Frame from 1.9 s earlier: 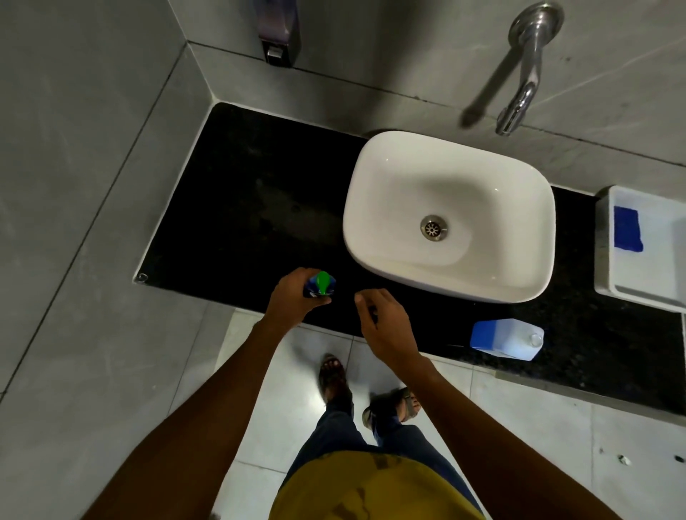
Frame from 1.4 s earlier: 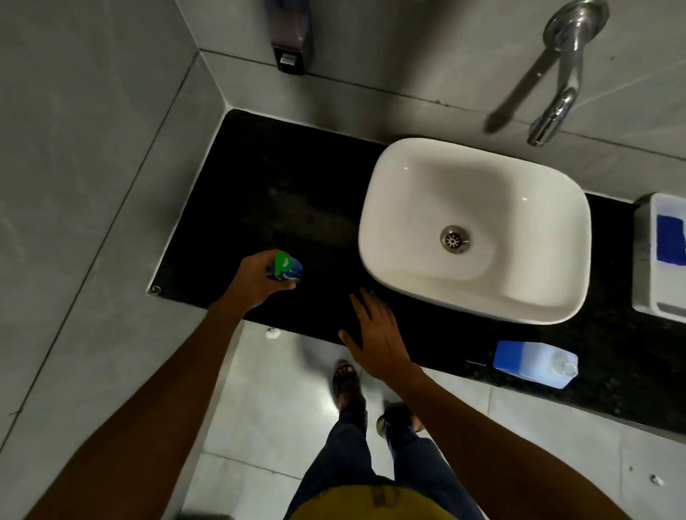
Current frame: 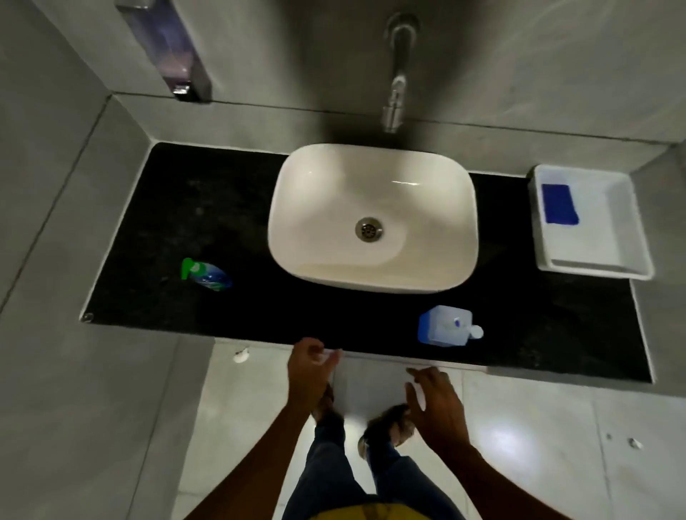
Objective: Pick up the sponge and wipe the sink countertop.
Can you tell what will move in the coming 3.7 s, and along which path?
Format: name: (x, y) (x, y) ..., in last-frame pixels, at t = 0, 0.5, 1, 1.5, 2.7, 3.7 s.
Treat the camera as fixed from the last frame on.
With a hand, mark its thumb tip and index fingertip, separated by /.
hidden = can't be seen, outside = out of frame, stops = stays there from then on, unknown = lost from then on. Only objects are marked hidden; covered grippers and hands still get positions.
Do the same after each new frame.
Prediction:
white bottle cap: (476, 332) (476, 324) (477, 313) (458, 318) (453, 322) (451, 325)
left hand: (340, 358)/(323, 354) (454, 349)/(433, 306) (451, 344)/(441, 306) (448, 343)/(436, 310) (446, 344)/(441, 317) (441, 341)/(441, 313)
right hand: (409, 390)/(411, 372) (465, 345)/(464, 326) (475, 319)/(485, 305) (452, 325)/(459, 307) (448, 325)/(448, 316) (446, 332)/(462, 315)

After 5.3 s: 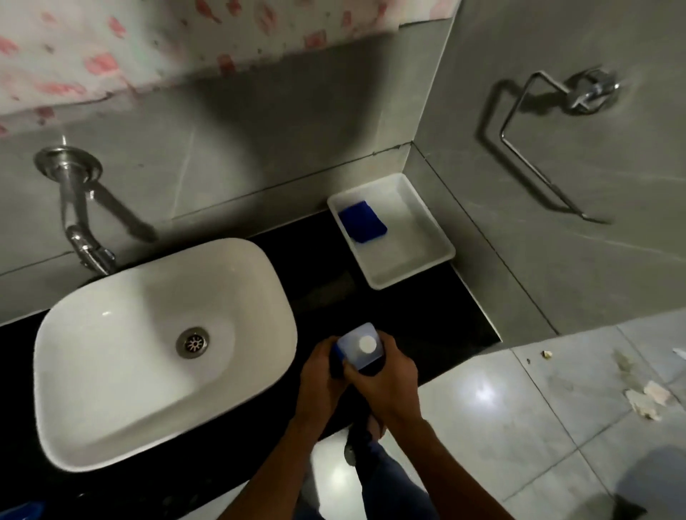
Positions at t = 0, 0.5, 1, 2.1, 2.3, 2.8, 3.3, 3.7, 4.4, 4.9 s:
translucent bottle of blue liquid: (358, 347) (407, 241) (399, 202) (395, 184) stops
white bottle cap: (367, 344) (426, 217) (406, 178) (402, 159) stops
dark blue sponge: (362, 222) (362, 222) (362, 222) (362, 222) (356, 220) (388, 223) (350, 341) (298, 406) (276, 427) (145, 494)
right hand: (342, 362)/(370, 332) (399, 236)/(423, 222) (389, 196)/(409, 189) (361, 223)/(374, 202) (353, 238)/(354, 210) (389, 235)/(390, 219) (351, 359)/(356, 331) (288, 436)/(290, 397) (268, 458)/(269, 418) outside/(135, 486)

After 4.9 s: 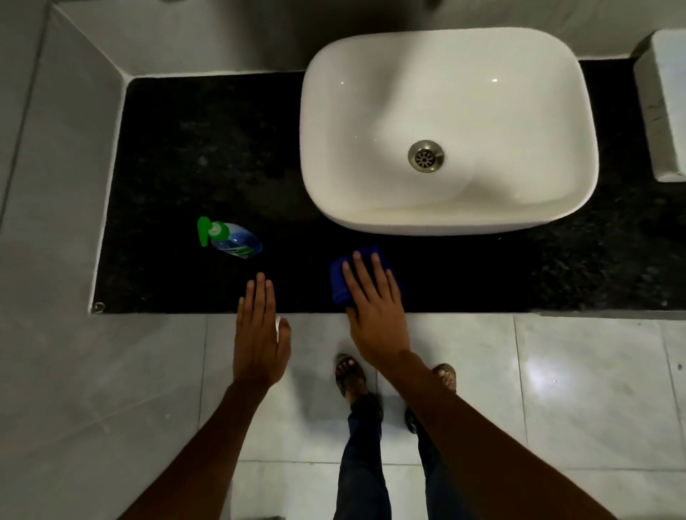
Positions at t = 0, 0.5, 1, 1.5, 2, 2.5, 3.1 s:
dark blue sponge: (357, 277) (347, 259) (353, 279) (546, 263) (565, 263) outside outside
left hand: (281, 321)/(266, 285) (278, 318)/(264, 286) (299, 320)/(278, 286) (321, 315)/(291, 282) (419, 324)/(399, 282) (618, 264)/(604, 224) (634, 186)/(613, 146)
right hand: (351, 304)/(352, 265) (334, 285)/(341, 246) (357, 306)/(349, 268) (524, 292)/(546, 253) (560, 282)/(573, 253) outside outside

